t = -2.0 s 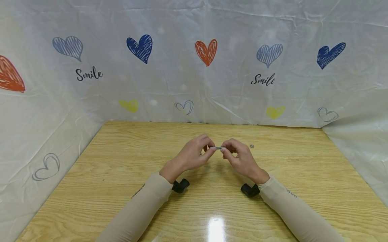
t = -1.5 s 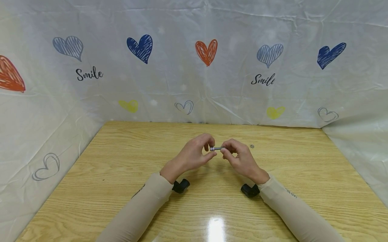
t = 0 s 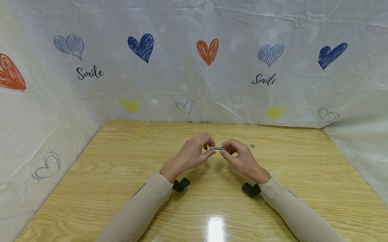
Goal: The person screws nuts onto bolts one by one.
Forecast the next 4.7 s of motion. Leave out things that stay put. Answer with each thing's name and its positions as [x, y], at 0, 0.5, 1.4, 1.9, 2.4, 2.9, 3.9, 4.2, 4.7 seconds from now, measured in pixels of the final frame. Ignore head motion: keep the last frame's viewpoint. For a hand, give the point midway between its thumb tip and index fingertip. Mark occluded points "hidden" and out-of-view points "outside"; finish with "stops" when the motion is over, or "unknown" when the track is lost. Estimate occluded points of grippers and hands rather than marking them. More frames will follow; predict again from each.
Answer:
long silver bolt: [218, 149] [217, 149] [207, 146] [194, 142] [184, 138] [179, 137] [176, 140] stops
small silver hex nut: [213, 148] [213, 148] [202, 146] [190, 142] [179, 138] [176, 137] [174, 140] stops
left hand: [203, 149] [202, 150] [193, 146] [181, 142] [171, 140] [166, 138] [164, 140] stops
right hand: [209, 150] [208, 150] [197, 147] [186, 142] [176, 139] [172, 138] [170, 139] stops

